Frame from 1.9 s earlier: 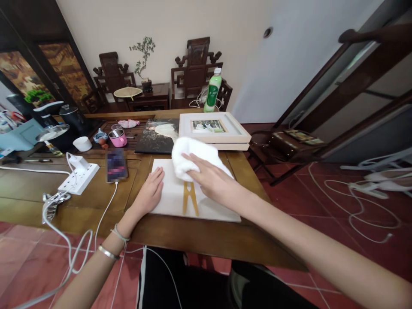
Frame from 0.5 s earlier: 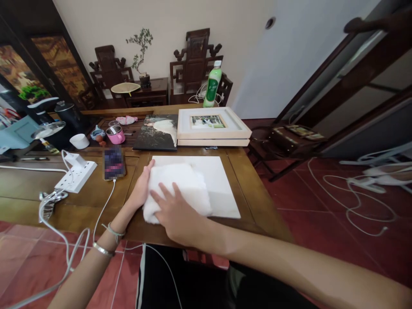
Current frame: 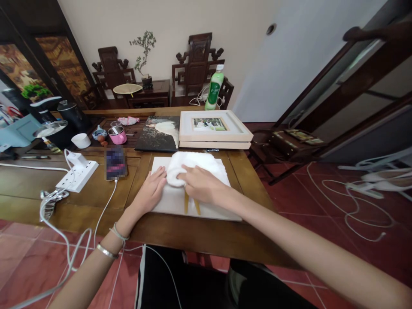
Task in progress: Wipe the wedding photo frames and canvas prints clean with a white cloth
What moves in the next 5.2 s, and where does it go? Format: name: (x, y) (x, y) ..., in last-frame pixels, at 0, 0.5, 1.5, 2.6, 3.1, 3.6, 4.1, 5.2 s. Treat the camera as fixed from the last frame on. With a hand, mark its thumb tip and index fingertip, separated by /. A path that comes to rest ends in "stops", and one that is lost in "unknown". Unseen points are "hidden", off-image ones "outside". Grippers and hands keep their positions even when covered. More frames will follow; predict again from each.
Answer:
white folded cloth: (195, 170) (177, 159) (240, 209) (247, 223) (219, 165) (238, 224) (204, 167) (207, 176)
right hand: (189, 183)/(179, 184) (169, 163)/(162, 167) (269, 236)/(238, 235) (261, 248)/(244, 258) (211, 182)/(197, 175) (263, 256)/(236, 260) (196, 186)/(183, 179) (198, 200)/(185, 194)

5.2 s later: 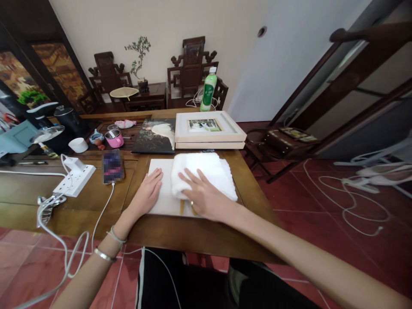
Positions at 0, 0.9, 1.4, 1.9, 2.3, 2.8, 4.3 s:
white folded cloth: (203, 177) (192, 171) (194, 200) (184, 175) (193, 205) (167, 161) (225, 186)
left hand: (161, 182)/(165, 173) (160, 184)/(166, 174) (159, 184)/(165, 174) (156, 177)/(159, 167) (158, 180)/(162, 169) (162, 184)/(168, 174) (162, 185)/(167, 175)
right hand: (194, 201)/(182, 195) (181, 191)/(172, 184) (201, 217)/(184, 218) (168, 196)/(162, 191) (190, 233)/(178, 234) (161, 168)/(156, 173) (241, 209)/(220, 214)

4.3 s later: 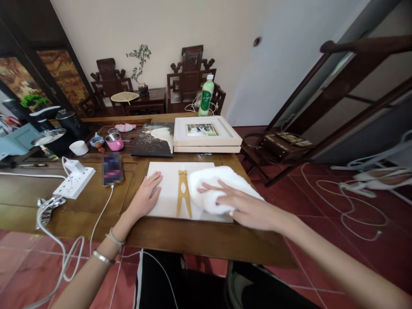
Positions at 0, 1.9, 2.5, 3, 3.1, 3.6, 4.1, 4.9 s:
white folded cloth: (221, 189) (231, 221) (198, 173) (203, 215) (203, 195) (182, 193) (190, 182) (203, 166)
right hand: (236, 211)/(216, 216) (254, 240)/(237, 245) (193, 189)/(181, 187) (221, 241)/(197, 244) (213, 213)/(192, 214) (179, 219)/(165, 217) unknown

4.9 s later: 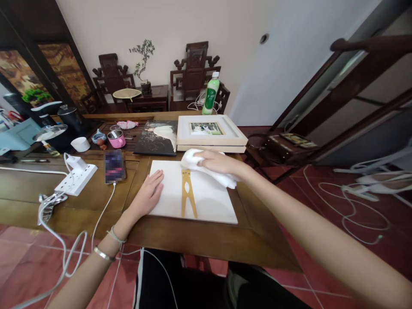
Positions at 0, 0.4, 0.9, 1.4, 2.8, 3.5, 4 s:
white folded cloth: (207, 166) (204, 185) (211, 179) (214, 170) (238, 228) (213, 168) (220, 207)
right hand: (198, 162)/(188, 164) (194, 210)/(179, 202) (213, 199)/(194, 197) (214, 182)/(201, 183) (253, 260)/(227, 264) (206, 187)/(192, 182) (235, 229)/(206, 221)

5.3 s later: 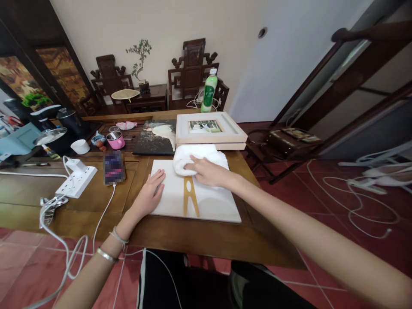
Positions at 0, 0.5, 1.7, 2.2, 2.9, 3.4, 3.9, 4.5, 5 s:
white folded cloth: (200, 160) (204, 204) (203, 219) (185, 180) (195, 173) (174, 161) (216, 162) (228, 184) (222, 168)
left hand: (163, 185)/(168, 175) (164, 184)/(169, 175) (163, 185)/(169, 175) (152, 173)/(162, 168) (162, 182)/(167, 176) (163, 182)/(168, 176) (162, 182)/(167, 176) (164, 186)/(168, 175) (164, 185)/(168, 175)
right hand: (201, 174)/(182, 171) (207, 232)/(181, 226) (202, 253)/(178, 241) (168, 199)/(164, 196) (199, 187)/(183, 188) (172, 167)/(163, 172) (227, 174)/(208, 171) (247, 205)/(221, 201) (231, 183)/(210, 181)

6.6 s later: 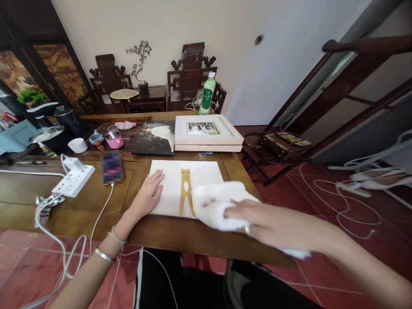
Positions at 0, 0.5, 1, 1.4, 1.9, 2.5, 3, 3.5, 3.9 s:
white folded cloth: hidden (204, 173) (215, 209) (197, 167) (201, 213) (188, 189) (193, 192) (178, 190) (198, 187)
left hand: (162, 186)/(167, 176) (161, 184)/(164, 171) (161, 185)/(165, 174) (161, 184)/(165, 173) (160, 185)/(165, 174) (159, 184)/(165, 173) (159, 183)/(164, 173) (148, 172)/(157, 167) (160, 181)/(165, 172)

